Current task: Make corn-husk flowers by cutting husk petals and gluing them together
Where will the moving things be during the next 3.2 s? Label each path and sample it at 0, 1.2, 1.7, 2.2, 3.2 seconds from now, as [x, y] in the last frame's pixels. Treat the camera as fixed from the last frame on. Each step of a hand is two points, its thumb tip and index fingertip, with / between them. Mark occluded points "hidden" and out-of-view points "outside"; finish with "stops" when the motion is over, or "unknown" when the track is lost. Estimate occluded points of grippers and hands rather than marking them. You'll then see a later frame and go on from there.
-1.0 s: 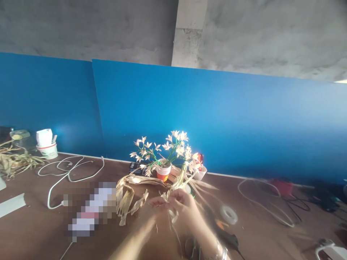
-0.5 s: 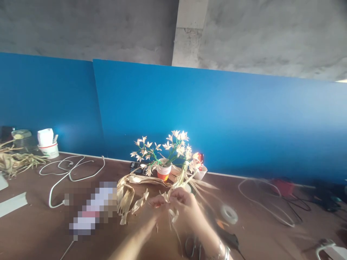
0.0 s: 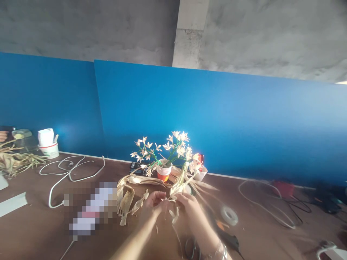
left hand: [168, 199]/[166, 198] [167, 199]/[165, 198] [166, 199]/[166, 203] [173, 216]/[175, 220] [175, 204]/[173, 211]
right hand: [173, 193]/[174, 200] [169, 194]/[170, 203] [172, 196]/[170, 194] [174, 210]/[170, 213] [174, 201]/[177, 210]

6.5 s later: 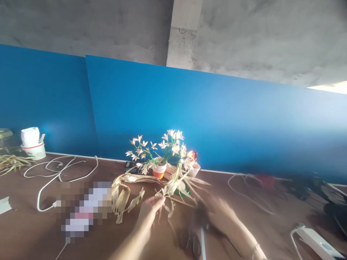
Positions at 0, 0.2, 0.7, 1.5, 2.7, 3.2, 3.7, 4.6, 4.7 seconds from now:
black hot glue gun: [204, 219] [206, 220] [196, 216] [178, 208] stops
right hand: [209, 210]/[203, 202] [220, 233]/[208, 212] unknown

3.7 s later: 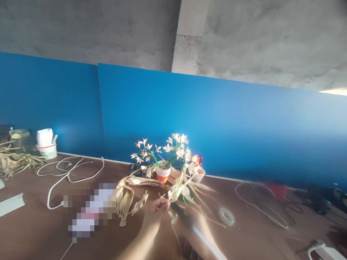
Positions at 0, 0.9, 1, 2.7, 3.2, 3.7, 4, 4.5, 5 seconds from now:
small corn-husk flower: [169, 200] [169, 202] [169, 201] [170, 204] [158, 187] [157, 186] [159, 188] [163, 191] [163, 192]
black hot glue gun: [182, 213] [182, 213] [182, 213] [198, 200] [213, 220] [219, 230] stops
left hand: [169, 202]/[170, 207] [171, 202]/[171, 206] [171, 202]/[171, 206] [175, 211]/[177, 218] [159, 192]/[159, 194] [159, 192]/[158, 194] [160, 194]/[159, 197] [165, 196]/[164, 200] [166, 200]/[164, 200]
right hand: [176, 215]/[177, 223] [178, 219]/[177, 222] [178, 219]/[178, 224] [193, 208]/[190, 209] [225, 241]/[212, 219] [175, 213]/[172, 216] [173, 216]/[169, 217] [167, 198]/[170, 199] [167, 201]/[167, 203]

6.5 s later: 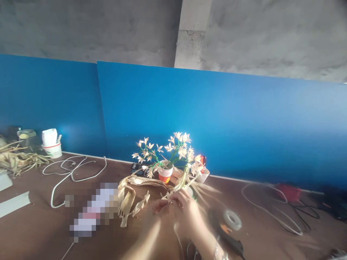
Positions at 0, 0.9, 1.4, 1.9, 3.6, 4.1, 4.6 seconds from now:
small corn-husk flower: [168, 197] [168, 197] [170, 198] [172, 203] [171, 205] [173, 207] [173, 208]
left hand: [171, 204]/[172, 206] [171, 203]/[172, 206] [167, 202]/[169, 207] [173, 206]/[174, 210] [170, 209]/[172, 214] [173, 217]/[176, 217] [176, 216]/[176, 218]
right hand: [175, 201]/[169, 204] [175, 201]/[169, 205] [177, 194]/[174, 194] [175, 206]/[174, 209] [176, 207]/[175, 210] [177, 211]/[177, 215] [179, 212]/[175, 214]

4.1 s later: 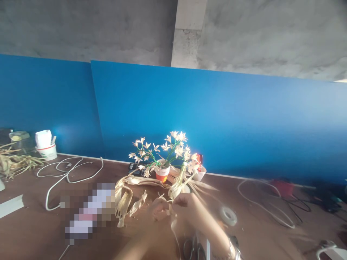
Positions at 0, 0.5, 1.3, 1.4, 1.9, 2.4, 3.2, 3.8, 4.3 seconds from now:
small corn-husk flower: [170, 206] [170, 207] [172, 207] [172, 207] [171, 208] [172, 204] [168, 200] [167, 199] [165, 200]
left hand: [170, 215]/[173, 215] [172, 215]/[173, 216] [175, 212]/[174, 219] [176, 212]/[175, 222] [175, 214]/[173, 223] [171, 210]/[171, 211] [168, 207]/[167, 210] [169, 204]/[170, 209] [166, 206]/[168, 213]
right hand: [173, 209]/[173, 213] [176, 210]/[172, 213] [175, 205]/[176, 213] [176, 206]/[179, 213] [177, 208]/[181, 215] unknown

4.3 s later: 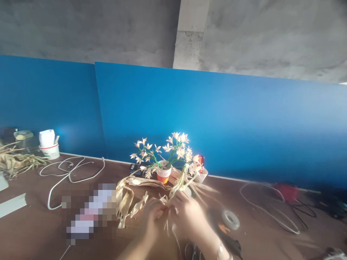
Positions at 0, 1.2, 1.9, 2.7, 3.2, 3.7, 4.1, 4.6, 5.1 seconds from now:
small corn-husk flower: [166, 201] [165, 202] [168, 205] [171, 211] [172, 210] [165, 203] [163, 197] stops
dark-handled scissors: [193, 251] [193, 251] [193, 251] [193, 251] [193, 251] hidden hidden hidden outside
left hand: [167, 208]/[169, 215] [164, 202]/[169, 210] [168, 206]/[172, 214] [176, 217]/[183, 220] [176, 214]/[178, 220] [170, 207]/[166, 214] [167, 201]/[165, 209] stops
right hand: [175, 207]/[171, 212] [170, 202]/[173, 208] [171, 204]/[175, 207] [174, 208]/[175, 209] [175, 195]/[174, 203] [196, 254]/[192, 237] [208, 254]/[200, 241] unknown

